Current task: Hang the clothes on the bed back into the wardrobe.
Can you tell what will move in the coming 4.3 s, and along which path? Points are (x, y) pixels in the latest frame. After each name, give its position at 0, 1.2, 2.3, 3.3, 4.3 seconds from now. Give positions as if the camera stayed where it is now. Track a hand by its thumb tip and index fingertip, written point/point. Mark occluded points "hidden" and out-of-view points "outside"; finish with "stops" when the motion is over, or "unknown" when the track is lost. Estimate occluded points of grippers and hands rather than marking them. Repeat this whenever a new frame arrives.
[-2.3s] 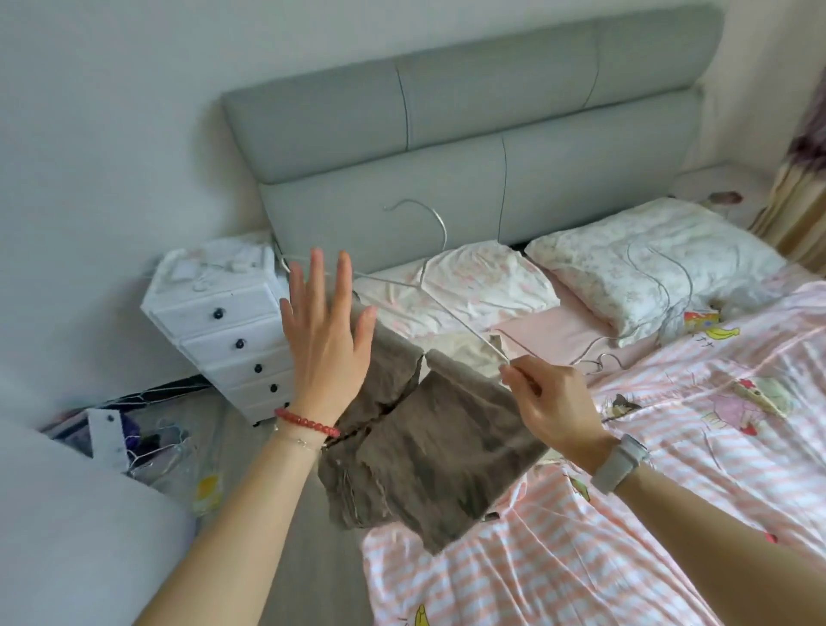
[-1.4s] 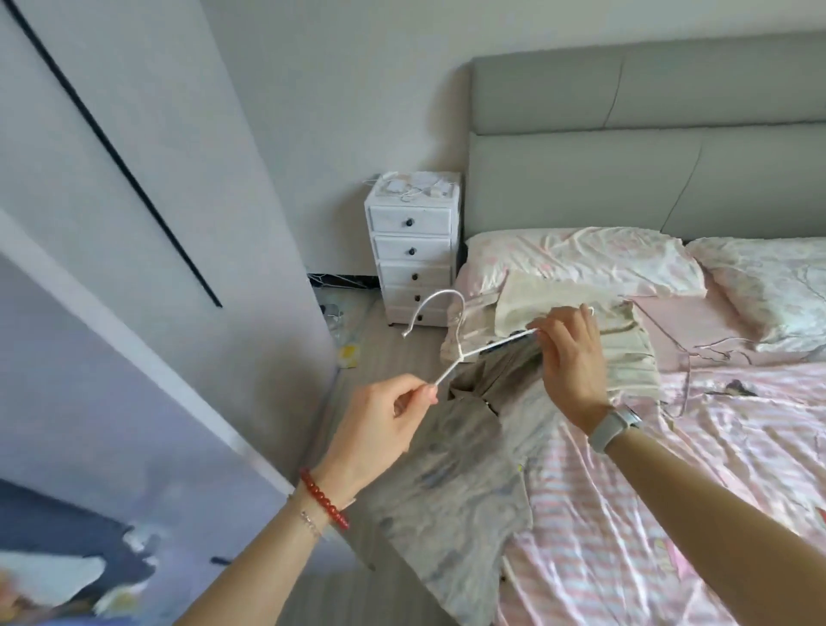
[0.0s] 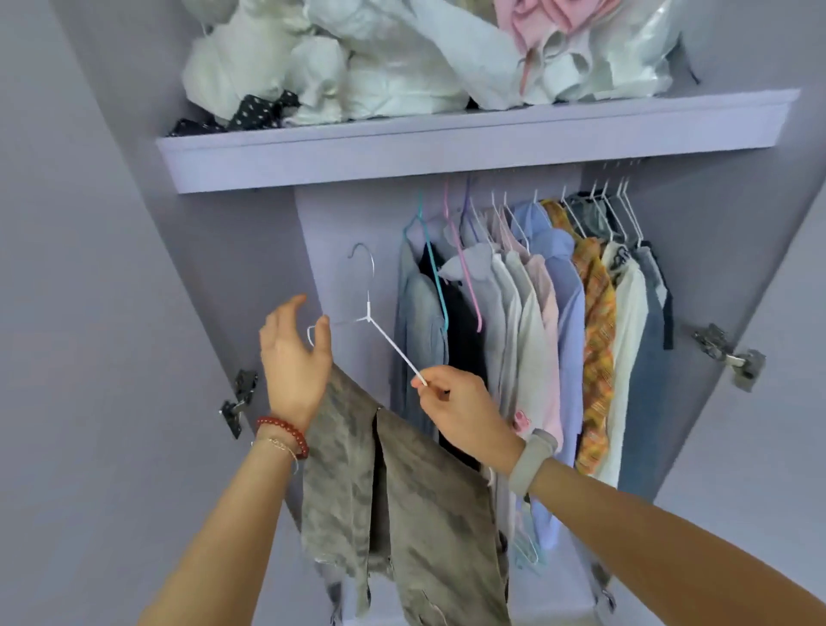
olive camouflage trousers on hanger: (407, 490) (392, 344) hidden hidden hidden
left hand: (319, 315)/(301, 293) (328, 230)/(305, 180) unknown
right hand: (425, 385)/(412, 384) (406, 271)/(412, 249) unknown

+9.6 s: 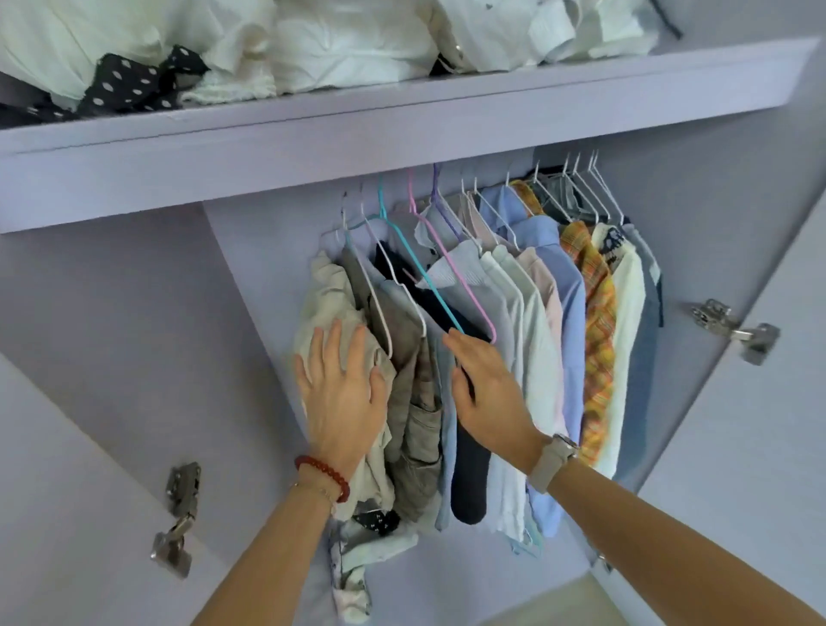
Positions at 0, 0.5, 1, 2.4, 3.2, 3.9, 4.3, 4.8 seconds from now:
beige trousers on hanger: (346, 381) (369, 403) stops
cream dress with black bows on hanger: hidden hidden hidden hidden hidden outside outside (313, 424)
left hand: (371, 369)/(356, 327) outside unknown
right hand: (456, 370)/(446, 338) outside unknown

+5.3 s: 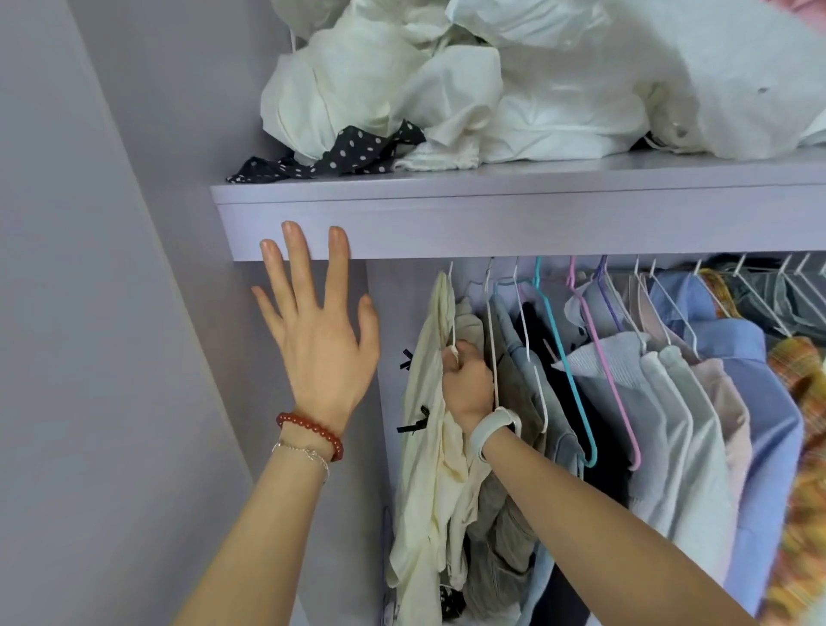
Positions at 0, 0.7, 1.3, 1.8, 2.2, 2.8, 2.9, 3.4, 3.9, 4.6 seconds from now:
cream dress with black bows on hanger: (429, 465) (457, 519) stops
left hand: (357, 296)/(329, 224) outside/(815, 598) unknown
right hand: (450, 352)/(446, 360) outside unknown

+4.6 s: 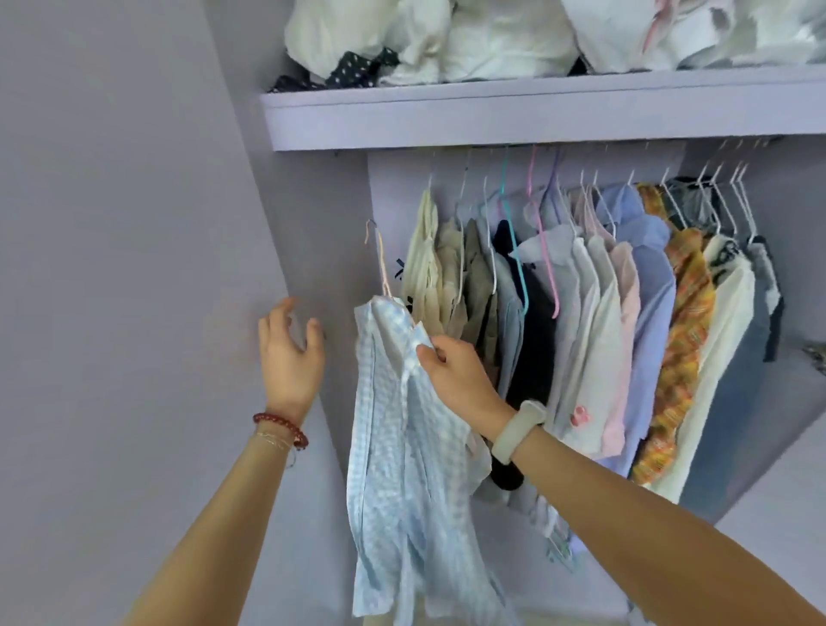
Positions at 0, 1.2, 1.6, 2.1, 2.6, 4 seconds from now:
blue gingham dress on hanger: (413, 465) (391, 317) (397, 315) (414, 286) stops
left hand: (310, 320)/(294, 296) (343, 165)/(322, 121) (344, 170)/(321, 119) (549, 360)/(555, 326) outside unknown
right hand: (418, 343)/(441, 365) (417, 226)/(412, 237) (408, 241)/(420, 228) (616, 412)/(631, 378) unknown

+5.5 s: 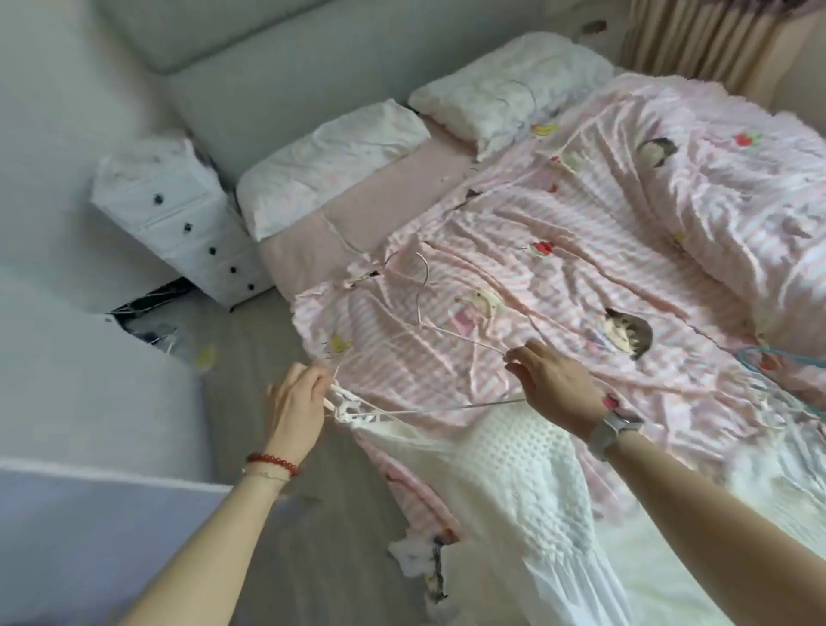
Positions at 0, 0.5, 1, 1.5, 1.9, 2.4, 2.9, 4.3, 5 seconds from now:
white crochet dress on hanger: (529, 503) outside outside hidden hidden hidden hidden hidden hidden
left hand: (318, 377)/(326, 381) outside unknown
right hand: (508, 360)/(507, 358) outside unknown

